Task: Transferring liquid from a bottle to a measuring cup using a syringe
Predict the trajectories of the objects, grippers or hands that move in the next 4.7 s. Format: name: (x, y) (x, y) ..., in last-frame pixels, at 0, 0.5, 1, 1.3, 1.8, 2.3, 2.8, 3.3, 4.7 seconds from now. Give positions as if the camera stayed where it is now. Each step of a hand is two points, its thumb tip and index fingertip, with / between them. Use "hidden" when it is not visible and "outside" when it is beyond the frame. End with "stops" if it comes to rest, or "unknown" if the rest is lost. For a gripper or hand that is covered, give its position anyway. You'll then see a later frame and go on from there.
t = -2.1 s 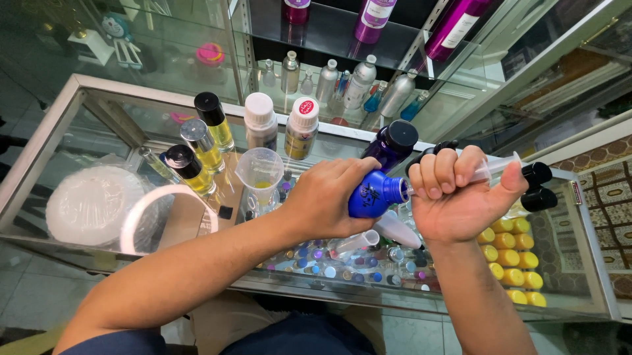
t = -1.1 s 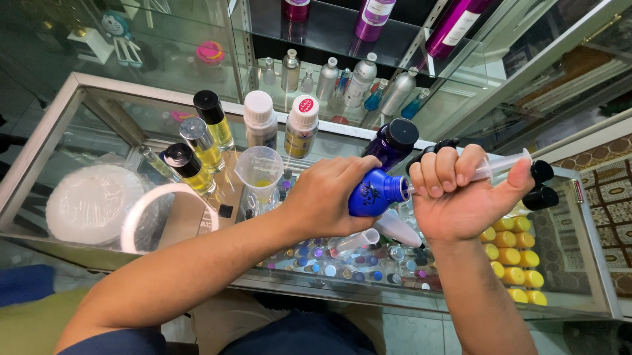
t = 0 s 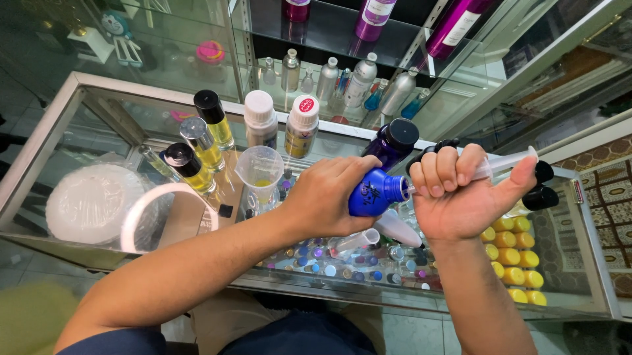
blue bottle: (373, 193) (371, 189) (369, 184) (368, 183) (361, 175) (359, 171) stops
clear syringe with needle: (469, 172) (461, 161) (486, 146) (493, 148) (534, 148) (533, 143) (533, 163) (526, 165) (521, 169)
narrow graduated cylinder: (355, 242) (355, 242) (355, 242) (355, 242) (355, 242) (355, 242) (355, 242) (361, 234) (360, 227)
left hand: (375, 218)/(378, 162) (374, 212)/(378, 159) (381, 211)/(373, 154) (380, 209)/(373, 153) (380, 203)/(366, 149) (376, 192)/(362, 127) (355, 245)/(379, 189) (372, 240)/(382, 231) (375, 232)/(380, 226)
right hand: (532, 160)/(461, 187) (464, 166)/(456, 152) (476, 153)/(554, 110) (491, 153)/(571, 114) (539, 148)/(631, 159) (535, 142)/(623, 148) (551, 154)/(612, 122) (541, 164)/(609, 130) (531, 167)/(604, 134)

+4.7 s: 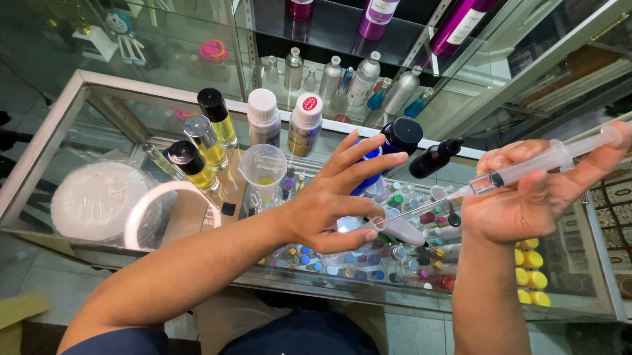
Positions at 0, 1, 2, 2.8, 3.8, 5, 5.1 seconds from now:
clear syringe with needle: (525, 170) (520, 170) (520, 170) (518, 171) (534, 165) (402, 198) (401, 198)
right hand: (535, 168)/(610, 134) (531, 166)/(603, 133) (532, 168)/(583, 138) (528, 169)/(581, 144) (548, 161)/(605, 147) (417, 207)/(414, 188) (414, 208)/(411, 190)

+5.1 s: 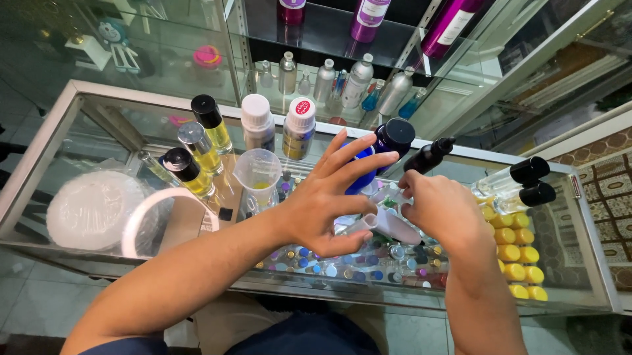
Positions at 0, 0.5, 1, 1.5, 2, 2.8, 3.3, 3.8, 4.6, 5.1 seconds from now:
narrow graduated cylinder: (357, 227) (358, 224) (378, 221) (388, 204) (400, 189) (397, 180) (391, 175) stops
clear plastic measuring cup: (258, 174) (258, 174) (258, 174) (258, 174) (306, 171) (333, 187) (335, 194) stops
left hand: (370, 231)/(370, 220) (370, 229)/(374, 216) (366, 256)/(393, 191) (289, 186)/(287, 157) (332, 187)/(304, 136) (365, 210)/(350, 159) (364, 218)/(351, 173) (364, 218)/(350, 175) (361, 220)/(349, 180) (361, 221)/(350, 180)
right hand: (409, 208)/(406, 190) (386, 240)/(375, 217) (376, 233)/(374, 217) (379, 210)/(384, 207) (396, 190)/(390, 182) (385, 183)/(406, 163) (384, 177)/(394, 167) (385, 173)/(389, 166) (391, 168)/(391, 163) (391, 168)/(389, 163)

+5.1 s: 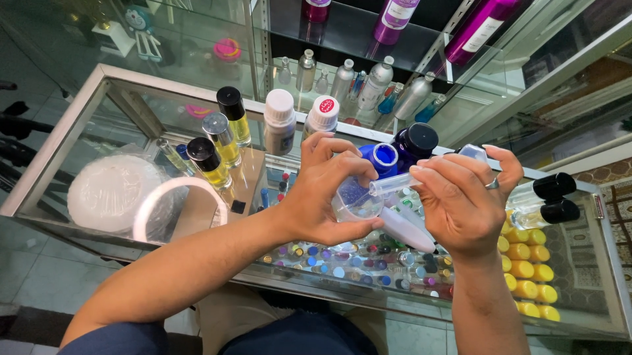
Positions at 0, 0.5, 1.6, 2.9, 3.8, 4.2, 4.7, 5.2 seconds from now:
narrow graduated cylinder: (408, 180) (409, 181) (413, 182) (407, 186) (367, 237) stops
clear plastic measuring cup: (357, 197) (358, 197) (359, 198) (358, 198) (336, 167) (338, 169) stops
left hand: (380, 224)/(372, 182) (380, 224)/(372, 182) (381, 225)/(373, 183) (380, 222)/(374, 179) (366, 189)/(349, 139) (361, 190)/(347, 136) stops
right hand: (414, 173)/(412, 168) (414, 172)/(413, 168) (437, 165)/(414, 175) (413, 187)/(416, 172) (368, 239)/(364, 224) (391, 239)/(381, 212) (396, 232)/(399, 210) (390, 232)/(394, 214)

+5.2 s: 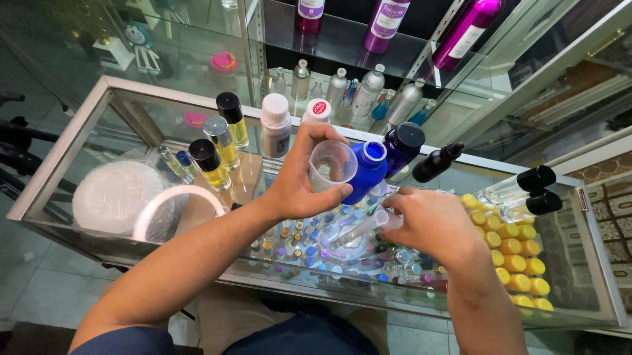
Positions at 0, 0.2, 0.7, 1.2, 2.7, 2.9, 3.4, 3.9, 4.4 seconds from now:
clear plastic measuring cup: (332, 166) (332, 167) (334, 165) (339, 166) (341, 195) (341, 195) (344, 199) stops
white handheld electric mixer: (394, 220) (395, 220) (398, 217) (411, 205) (517, 169) (509, 168) (479, 179) (433, 185) (406, 195)
left hand: (352, 184)/(337, 136) (352, 186)/(338, 137) (353, 188)/(345, 138) (358, 191)/(359, 133) (332, 210)/(365, 178) (333, 210)/(364, 177) (338, 213)/(360, 183) (339, 217)/(363, 185) (342, 216)/(365, 185)
right hand: (383, 227)/(387, 210) (385, 226)/(390, 209) (387, 230)/(391, 204) (400, 219)/(399, 181) (509, 184)/(569, 160) (509, 182)/(569, 156) (482, 195)/(541, 162) (434, 215)/(493, 175) (407, 224)/(465, 185)

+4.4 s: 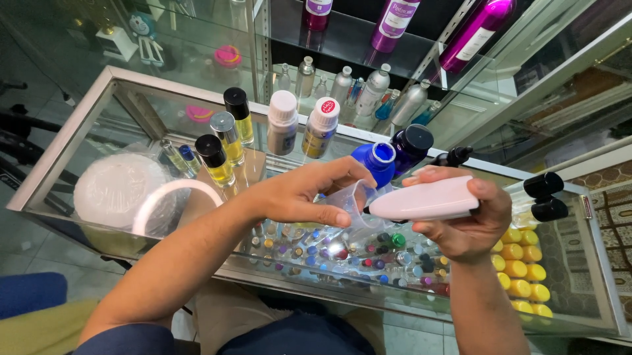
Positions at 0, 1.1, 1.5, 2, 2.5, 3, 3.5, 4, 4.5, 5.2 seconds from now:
white handheld electric mixer: (424, 200) (444, 195) (417, 199) (410, 200) (445, 194) (414, 199) (430, 196) (441, 197) (414, 200) (447, 196)
right hand: (415, 227)/(478, 190) (438, 225)/(498, 177) (412, 229)/(465, 179) (406, 230)/(457, 183) (437, 223)/(501, 174) (408, 229)/(466, 179) (421, 222)/(481, 178) (435, 226)/(497, 179) (408, 231)/(462, 182) (442, 225)/(504, 180)

